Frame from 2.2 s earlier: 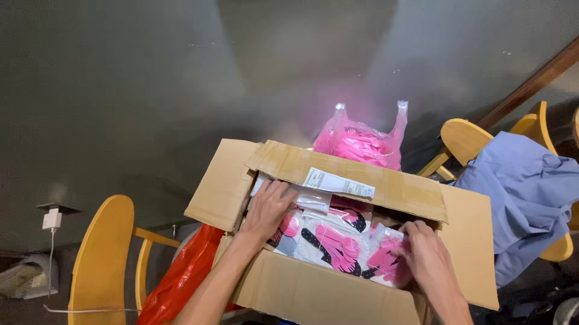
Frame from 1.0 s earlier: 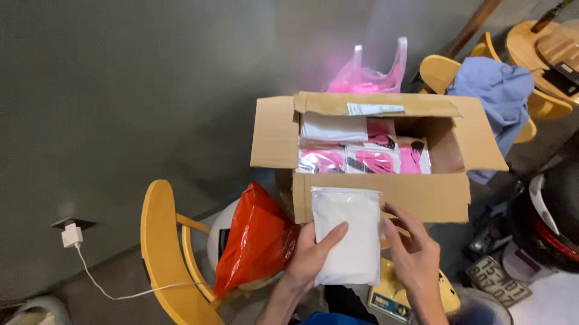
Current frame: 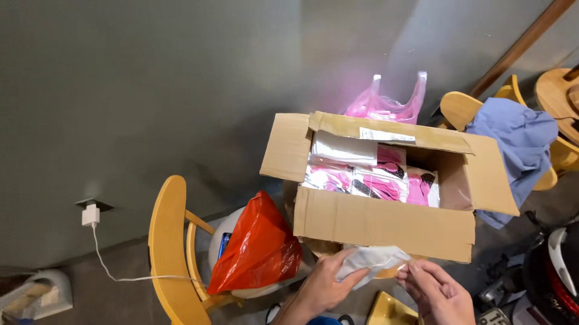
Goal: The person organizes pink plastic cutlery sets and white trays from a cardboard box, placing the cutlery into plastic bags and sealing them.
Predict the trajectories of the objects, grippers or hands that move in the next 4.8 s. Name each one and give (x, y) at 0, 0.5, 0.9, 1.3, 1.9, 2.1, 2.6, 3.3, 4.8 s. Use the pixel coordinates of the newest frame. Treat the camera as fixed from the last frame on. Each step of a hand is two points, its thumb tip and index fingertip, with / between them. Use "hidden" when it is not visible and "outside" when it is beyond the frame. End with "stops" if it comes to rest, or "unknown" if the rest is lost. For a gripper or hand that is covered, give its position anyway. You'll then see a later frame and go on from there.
clear plastic bag with white paper liner: (373, 262) (378, 269) (393, 289) (416, 288) (431, 259) (422, 238) (386, 219) (365, 220) (398, 202)
white paper tray: (371, 264) (376, 271) (393, 293) (416, 292) (427, 261) (420, 240) (384, 220) (379, 223) (406, 174)
bunch of pink plastic spoons and forks: hidden hidden hidden hidden (424, 255) (416, 235) (376, 218) (374, 221) (399, 175)
black plastic cake knife: hidden hidden hidden hidden (443, 274) (439, 251) (390, 220) (387, 223) (408, 172)
left hand: (366, 271)/(361, 253) (373, 279)/(371, 263) (397, 281)/(385, 266) (398, 256)/(412, 273) (477, 295)/(459, 251) (446, 257)/(431, 224) (345, 197)/(339, 195) (332, 193)/(327, 192) (370, 170)/(375, 171)
right hand: (413, 268)/(407, 265) (424, 265)/(417, 261) (467, 263)/(445, 252) (449, 296)/(435, 280) (449, 262)/(441, 251) (455, 247)/(448, 237) (424, 228)/(427, 216) (411, 226)/(400, 225) (437, 161)/(420, 163)

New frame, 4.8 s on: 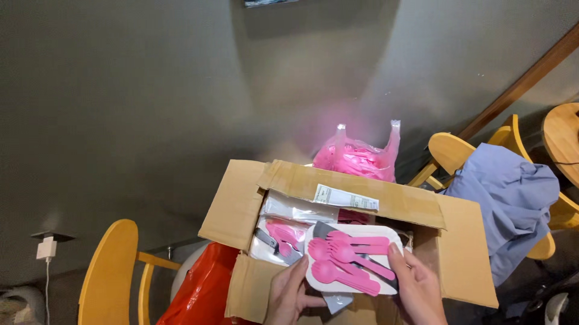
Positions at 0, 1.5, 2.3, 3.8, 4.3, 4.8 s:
clear plastic bag with white paper liner: (337, 301) (339, 301) (340, 306) outside outside (220, 321)
white paper tray: (354, 259) (352, 258) (354, 261) outside outside (233, 264)
bunch of pink plastic spoons and forks: (346, 260) (345, 256) (347, 262) outside outside (207, 277)
black plastic cake knife: (356, 257) (367, 251) (408, 243) (167, 294) hidden hidden
left hand: (306, 258)/(321, 250) (301, 254)/(322, 253) (303, 258)/(326, 256) outside outside (177, 276)/(211, 272)
right hand: (392, 246)/(377, 241) (403, 269)/(407, 256) (439, 251)/(445, 248) (186, 295)/(173, 304) (181, 289)/(176, 285) (214, 290)/(207, 268)

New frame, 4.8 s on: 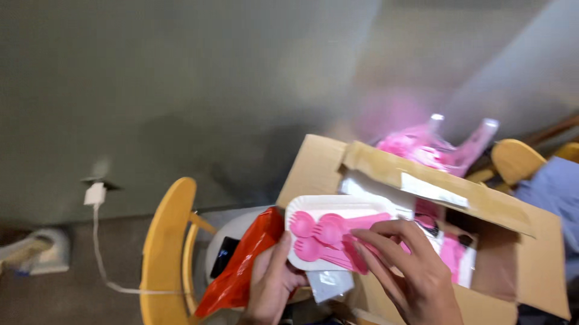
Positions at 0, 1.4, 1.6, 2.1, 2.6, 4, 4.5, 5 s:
clear plastic bag with white paper liner: (330, 284) (444, 297) (451, 290) (452, 284) (439, 273) hidden (430, 237) (349, 224)
white paper tray: (342, 232) (453, 251) (465, 244) (467, 240) (451, 230) hidden (473, 281) outside
bunch of pink plastic spoons and forks: (333, 240) (453, 255) (458, 247) (449, 249) (424, 244) hidden hidden hidden
left hand: (287, 235)/(313, 237) (406, 239)/(421, 253) (417, 234)/(437, 243) (420, 233)/(435, 249) (406, 224)/(421, 242) unknown
right hand: (366, 253)/(357, 231) (503, 243)/(489, 225) (460, 272)/(472, 224) (449, 258)/(452, 246) (438, 249)/(432, 245) (475, 174)/(458, 168) (516, 297)/(510, 285) outside

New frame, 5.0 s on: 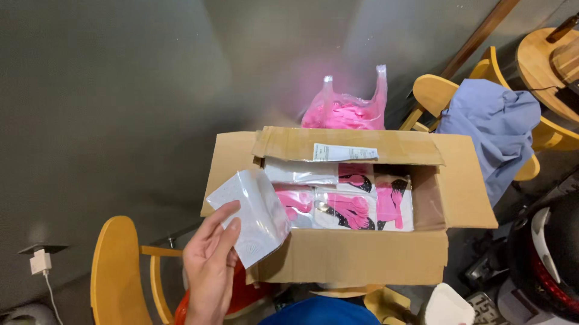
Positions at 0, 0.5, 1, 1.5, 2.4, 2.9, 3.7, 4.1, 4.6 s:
clear plastic bag with white paper liner: (252, 215) (244, 258) (236, 278) (228, 278) (239, 279) outside outside (318, 292) outside
white paper tray: (449, 307) (375, 294) (347, 273) (344, 274) (356, 274) hidden hidden (333, 290) (333, 290)
left hand: (237, 223)/(235, 204) (222, 263)/(228, 240) (216, 284)/(223, 260) (212, 281)/(221, 257) (224, 281)/(236, 258) (288, 318)/(299, 292) outside (280, 288)/(288, 284) (261, 292)/(273, 298)
right hand: (450, 304)/(447, 301) (394, 297)/(393, 295) (355, 264)/(365, 253) (337, 287)/(346, 257) (326, 303)/(333, 282) unknown

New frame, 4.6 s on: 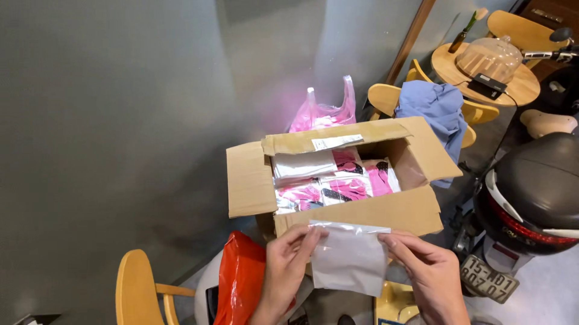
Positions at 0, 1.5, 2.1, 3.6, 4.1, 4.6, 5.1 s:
clear plastic bag with white paper liner: (349, 257) (342, 236) (349, 237) (352, 222) (356, 228) (382, 205) (323, 230)
left hand: (318, 231)/(326, 238) (316, 208)/(316, 202) (321, 210)/(316, 202) (340, 199)/(340, 212) (335, 194)/(317, 223) (313, 195)/(326, 189) (305, 225)/(317, 225)
right hand: (388, 242)/(380, 237) (386, 219)/(381, 215) (388, 212)/(385, 210) (368, 198)/(370, 202) (382, 194)/(375, 212) (415, 197)/(408, 190) (364, 227)/(368, 206)

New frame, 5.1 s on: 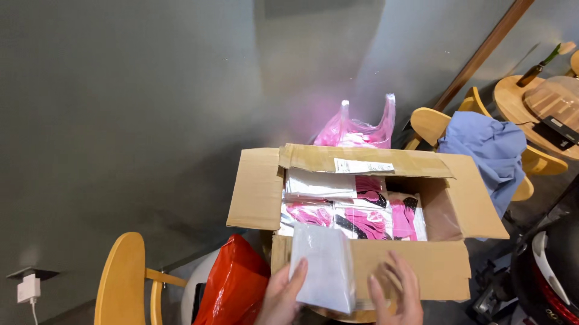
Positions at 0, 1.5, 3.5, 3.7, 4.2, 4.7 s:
clear plastic bag with white paper liner: (323, 268) (318, 197) hidden hidden hidden hidden
stack of clear bags with white liners: (320, 184) (319, 199) (325, 245) (331, 228) (328, 224) (321, 209)
sealed packet of pink cutlery with tray: (370, 190) hidden (384, 208) (436, 198) (451, 232) (415, 165)
cardboard box: (367, 218) (367, 218) (367, 218) (367, 218) (367, 218) (363, 204)
left hand: (303, 258)/(318, 259) (311, 182)/(293, 198) (325, 265)/(312, 262) (327, 239)/(315, 237) (325, 228)/(313, 229) (319, 212)/(305, 207)
right hand: (370, 280)/(382, 254) (359, 182)/(344, 176) (401, 208)/(404, 204) (456, 206)/(462, 196) (468, 242)/(465, 238) (431, 163)/(432, 159)

